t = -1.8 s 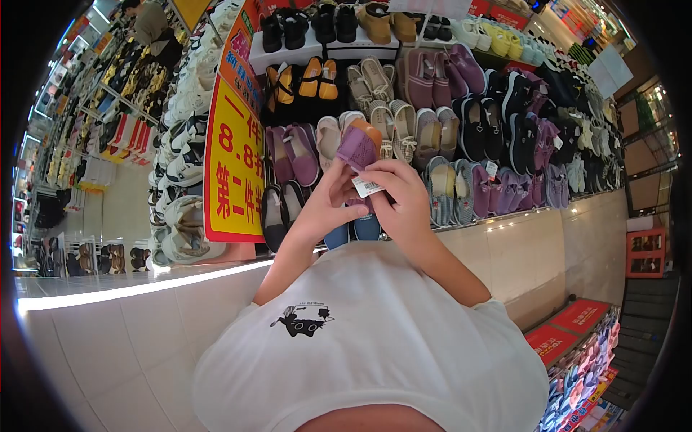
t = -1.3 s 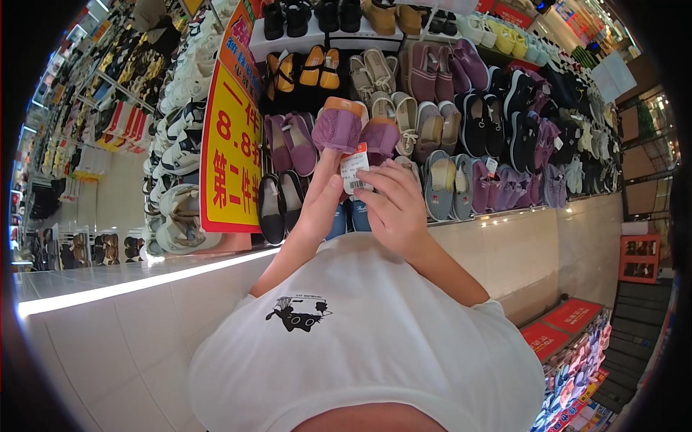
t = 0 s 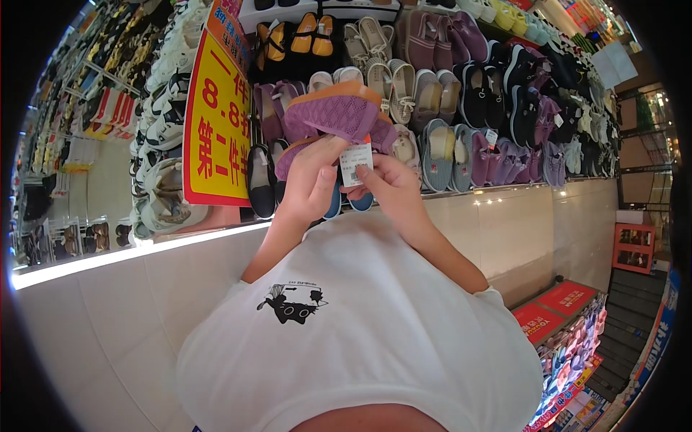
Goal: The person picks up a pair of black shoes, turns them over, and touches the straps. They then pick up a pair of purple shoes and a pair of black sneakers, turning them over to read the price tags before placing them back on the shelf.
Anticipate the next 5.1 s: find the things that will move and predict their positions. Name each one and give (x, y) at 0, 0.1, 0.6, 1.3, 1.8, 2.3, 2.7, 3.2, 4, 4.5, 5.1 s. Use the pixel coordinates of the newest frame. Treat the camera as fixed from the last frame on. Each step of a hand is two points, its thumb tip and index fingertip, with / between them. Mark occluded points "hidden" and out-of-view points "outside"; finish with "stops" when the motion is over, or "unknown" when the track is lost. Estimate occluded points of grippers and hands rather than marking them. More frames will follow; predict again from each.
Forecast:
pair of purple knit shoes with tan soles: (333, 127) (335, 126) (346, 131) (362, 137) (369, 138) (364, 134) (361, 136) (359, 140) (359, 143) (361, 142) (364, 142)
left hand: (332, 167)/(355, 131) (337, 165)/(355, 136) (339, 171)/(359, 150) (350, 177)/(372, 152) (357, 171)/(372, 150) (355, 158)/(363, 140) (354, 160)/(363, 143) (358, 163)/(370, 147) (356, 174)/(380, 151) (358, 176)/(381, 151) (358, 180)/(383, 152)
right hand: (360, 168)/(349, 161) (360, 169)/(350, 160) (364, 181)/(356, 165) (374, 189)/(369, 166) (378, 192)/(370, 172) (368, 204)/(368, 181) (398, 190)/(397, 171) (385, 198)/(384, 171) (385, 198)/(384, 172) (379, 201)/(388, 183) (381, 205)/(387, 190)

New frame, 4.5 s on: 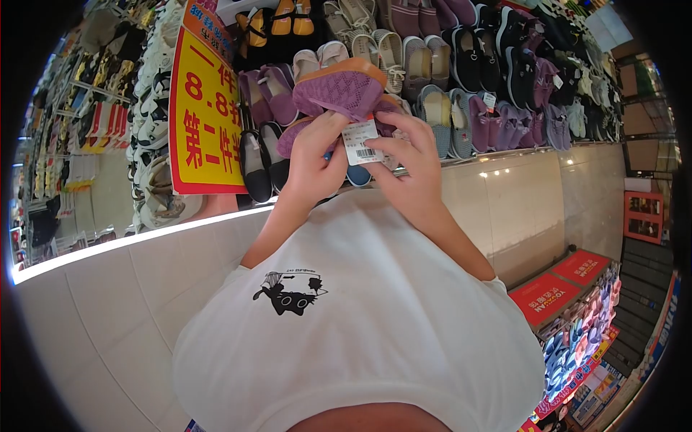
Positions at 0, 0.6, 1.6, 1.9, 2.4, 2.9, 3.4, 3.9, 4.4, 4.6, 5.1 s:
left hand: (339, 140)/(359, 109) (340, 144)/(360, 110) (341, 144)/(359, 107) (343, 146)/(361, 108) (360, 168)/(364, 109) (362, 162)/(367, 106) (349, 152)/(367, 105) (338, 151)/(362, 97) (340, 153)/(365, 100) (341, 154)/(366, 99) (353, 150)/(366, 99)
right hand: (365, 165)/(371, 143) (367, 168)/(371, 150) (367, 166)/(369, 151) (366, 169)/(370, 149) (372, 167)/(379, 146) (379, 161)/(380, 147) (379, 162)/(380, 153) (366, 168)/(369, 145) (366, 163)/(371, 148) (369, 163)/(373, 149) (373, 162)/(376, 153)

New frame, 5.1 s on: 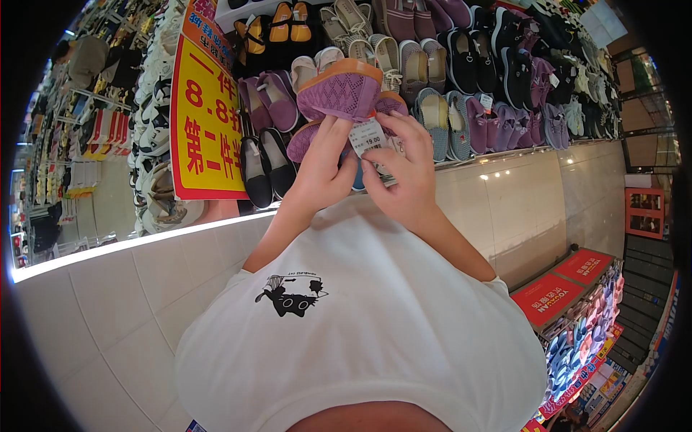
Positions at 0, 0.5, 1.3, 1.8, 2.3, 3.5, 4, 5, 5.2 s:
pair of purple knit shoes with tan soles: (342, 104) (337, 104) (319, 101) (313, 93) (387, 77) (323, 89) (309, 91) (325, 103) (325, 106)
left hand: (350, 154)/(361, 103) (349, 158)/(356, 104) (336, 150)/(336, 95) (331, 141)/(332, 86) (416, 126)/(411, 74) (361, 143)/(342, 89) (338, 153)/(322, 95) (359, 170)/(342, 106) (359, 170)/(344, 109)
right hand: (370, 164)/(372, 156) (368, 163)/(369, 156) (355, 155)/(351, 143) (351, 152)/(351, 121) (422, 132)/(423, 108) (379, 143)/(369, 117) (358, 154)/(354, 126) (374, 171)/(373, 145) (371, 173)/(370, 151)

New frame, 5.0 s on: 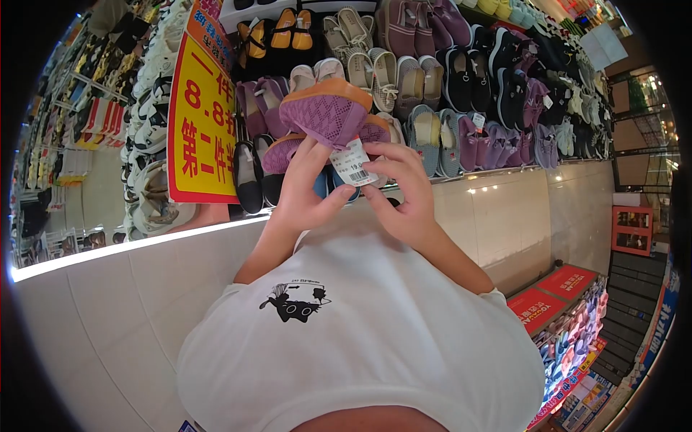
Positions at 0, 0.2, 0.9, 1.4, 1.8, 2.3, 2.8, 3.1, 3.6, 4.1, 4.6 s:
pair of purple knit shoes with tan soles: (325, 122) (324, 126) (327, 130) (333, 132) (332, 131) (332, 133) (332, 134) (333, 136) (330, 134) (326, 130) (319, 119)
left hand: (353, 189)/(342, 128) (353, 190)/(343, 131) (354, 190)/(345, 133) (354, 191)/(347, 133) (354, 191)/(346, 133) (359, 194)/(351, 135) (358, 194)/(351, 135) (358, 193)/(351, 136) (357, 190)/(350, 134) (354, 185)/(347, 131) (335, 169)/(322, 119)
right hand: (367, 191)/(368, 167) (364, 192)/(365, 172) (361, 200)/(367, 174) (366, 197)/(370, 173) (365, 193)/(371, 172) (364, 193)/(371, 171) (366, 193)/(373, 171) (366, 195)/(374, 172) (366, 192)/(372, 171) (363, 188)/(368, 166) (362, 178)/(364, 156)

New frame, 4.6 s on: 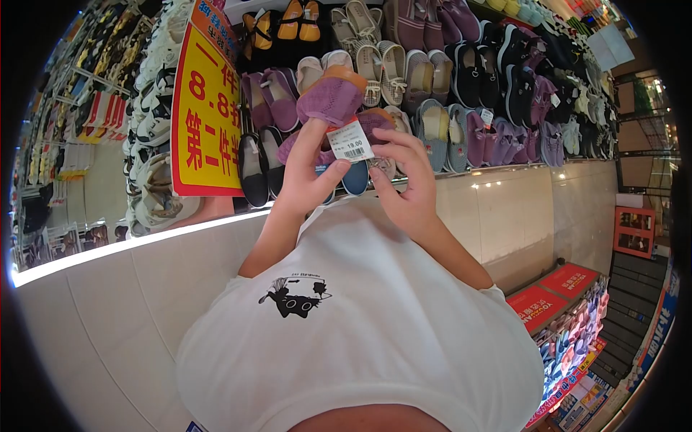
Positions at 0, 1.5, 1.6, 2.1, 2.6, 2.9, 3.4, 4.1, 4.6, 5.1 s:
pair of purple knit shoes with tan soles: (334, 111) (229, 57) (228, 57) (249, 40) (236, 103) stops
pair of black slip-on shoes with white soles: (261, 167) (261, 167) (261, 167) (261, 167) (264, 157) (266, 160) (262, 118) (293, 134) (293, 138) (290, 140)
left hand: (347, 163)/(333, 111) (263, 105)/(253, 94) (254, 102)/(242, 94) (278, 93)/(265, 87) (264, 155)/(254, 153) (267, 163)/(260, 166) (248, 120)/(266, 114) (289, 134)/(304, 133) (283, 125)/(309, 115) unknown
right hand: (374, 172)/(378, 150) (335, 140)/(329, 128) (339, 142)/(333, 130) (353, 152)/(347, 140) (347, 156)/(340, 146) (341, 162)/(335, 153) (347, 156)/(342, 146) (366, 153)/(359, 143) (369, 162)/(363, 150) (343, 147)/(341, 122)

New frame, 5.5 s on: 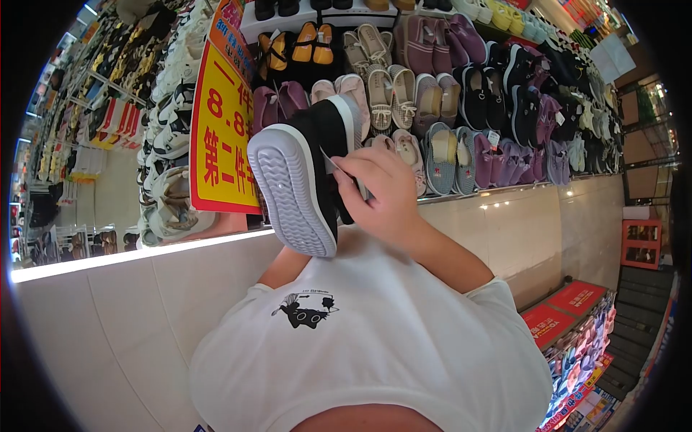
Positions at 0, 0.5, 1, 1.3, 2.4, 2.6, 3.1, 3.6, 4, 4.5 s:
pair of black slip-on shoes with white soles: (308, 167) (306, 175) (305, 183) (314, 182) (311, 176) (310, 176) (326, 180) (338, 187) (350, 191) (351, 202)
right hand: (344, 174)/(339, 161) (358, 187)/(341, 177) (373, 230)/(354, 226) (382, 227)/(367, 221) (358, 252)/(345, 229) (364, 250)/(347, 227) (370, 253)/(356, 233) (373, 262)/(361, 243) (381, 266)/(371, 249) (382, 270)/(374, 255)

